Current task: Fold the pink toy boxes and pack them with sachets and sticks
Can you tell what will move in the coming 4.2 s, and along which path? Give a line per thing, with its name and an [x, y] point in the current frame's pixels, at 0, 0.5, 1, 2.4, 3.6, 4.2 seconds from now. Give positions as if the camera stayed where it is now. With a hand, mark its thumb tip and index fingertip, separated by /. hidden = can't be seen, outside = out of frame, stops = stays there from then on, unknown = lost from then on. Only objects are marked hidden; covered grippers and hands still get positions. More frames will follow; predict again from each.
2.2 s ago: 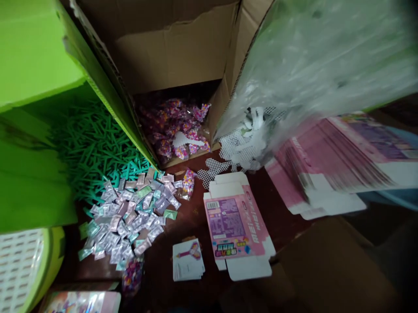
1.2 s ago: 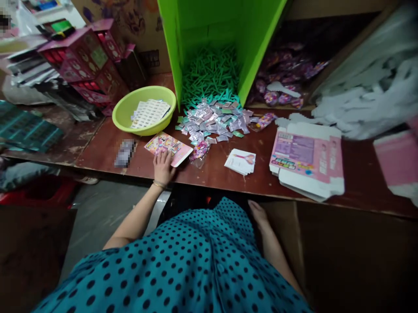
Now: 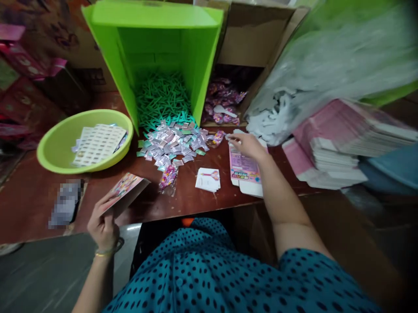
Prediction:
pink toy box: [124, 195] [121, 186] [126, 189] [124, 193] [128, 185] [128, 185]
white pegboard wand: [225, 110] [225, 110] [222, 110] [197, 174] [167, 182] [150, 202]
left hand: [111, 208]/[119, 200] [134, 201]/[136, 190] [143, 201]/[144, 188] [135, 213]/[136, 200] [170, 193]/[169, 183] [142, 201]/[142, 196]
right hand: [230, 142]/[227, 140] [242, 122]/[241, 124] [230, 117]/[232, 116] [199, 186]/[199, 186] [169, 195]/[164, 184] [192, 157]/[189, 152]

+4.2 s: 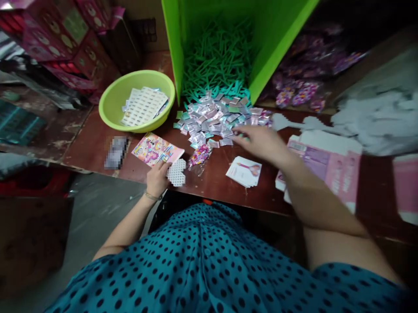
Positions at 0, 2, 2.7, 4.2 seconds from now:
pink toy box: [157, 151] hidden [167, 165] [169, 165]
white pegboard wand: [176, 172] [190, 166] [198, 176] hidden
bag of colorful beads: [200, 156] [211, 167] [197, 160] hidden
right hand: [233, 138]/[231, 131] [215, 176]/[211, 165] [187, 167]/[190, 161] [185, 153]/[181, 146]

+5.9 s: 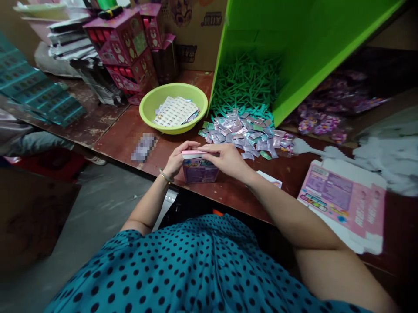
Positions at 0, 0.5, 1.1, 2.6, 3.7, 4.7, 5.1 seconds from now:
pink toy box: [199, 167] [196, 167] [172, 156] stops
pink toy box: [341, 202] [341, 202] [352, 197] [212, 204] [229, 163] [215, 161] [217, 161]
white instruction card: [271, 180] [271, 180] [271, 180] [271, 180] [271, 180] [275, 187] [268, 184]
left hand: [194, 154]/[199, 146] [195, 172]/[191, 159] [198, 165]/[193, 150] [203, 178]/[205, 165] [191, 145]/[198, 136] [205, 158]/[198, 169] [206, 161]/[201, 171]
right hand: [201, 156]/[193, 150] [206, 164]/[196, 155] [303, 195]/[326, 194] [217, 178]/[208, 173] [213, 180]/[209, 166] [285, 184]/[285, 186] [267, 190]/[262, 190]

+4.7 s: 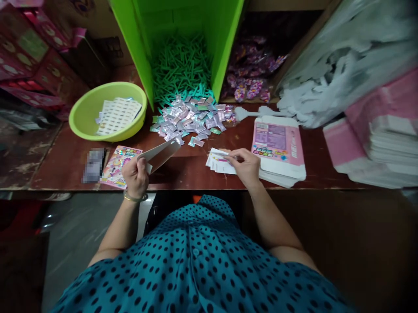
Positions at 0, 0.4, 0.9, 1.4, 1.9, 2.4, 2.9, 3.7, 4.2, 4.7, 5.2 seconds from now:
pink toy box: [159, 156] [163, 155] [155, 155] [172, 161] [174, 163] [174, 163] [174, 163] [174, 163] [169, 160] [158, 162] [161, 163]
smartphone: [94, 165] [94, 165] [94, 165] [94, 165] [85, 161] [102, 175] [153, 175] [74, 162] [83, 173] stops
small foil sachet: hidden hidden hidden [203, 141] [211, 138] [226, 147] [238, 158] [240, 162] [220, 157] [192, 173] hidden
left hand: [142, 157]/[145, 170] [144, 160]/[149, 171] [136, 159]/[141, 172] [161, 173]/[161, 165] [91, 166]/[88, 166] [84, 185]/[107, 168] [135, 178]/[162, 169] [87, 168]/[77, 161] [167, 184]/[164, 166] [144, 163]/[149, 158] [164, 185]/[171, 178]
right hand: [227, 153]/[229, 155] [221, 163]/[218, 165] [160, 163]/[155, 161] [202, 144]/[199, 142] [211, 138]/[211, 135] [225, 148]/[228, 141] [237, 160]/[238, 155] [239, 162]/[239, 158] [220, 158]/[220, 155] [191, 170]/[184, 166] [227, 135]/[224, 132]

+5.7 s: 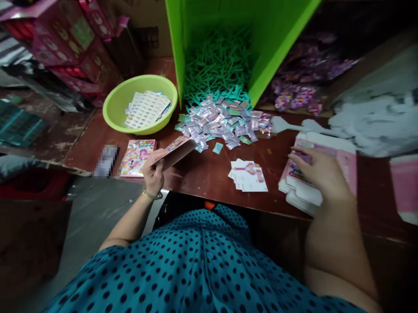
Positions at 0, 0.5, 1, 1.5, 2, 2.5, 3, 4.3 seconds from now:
bag of colorful beads: [265, 124] [265, 124] [265, 124] [265, 124] [265, 124] [265, 124] [229, 152] [228, 162]
white pegboard wand: hidden hidden hidden hidden [367, 101] [264, 145] [235, 129] [232, 141]
left hand: [162, 158]/[169, 155] [183, 181]/[189, 172] [245, 184]/[247, 175] [198, 174]/[201, 160] [194, 165]/[196, 156] [257, 149]/[253, 143] [231, 132]/[236, 136] [224, 169]/[220, 152]
right hand: [291, 154]/[288, 148] [273, 163]/[271, 157] [301, 172]/[303, 172] [292, 169]/[301, 169] [339, 110]/[350, 105] [270, 130]/[260, 129] [245, 133]/[243, 137] [232, 161]/[229, 152]

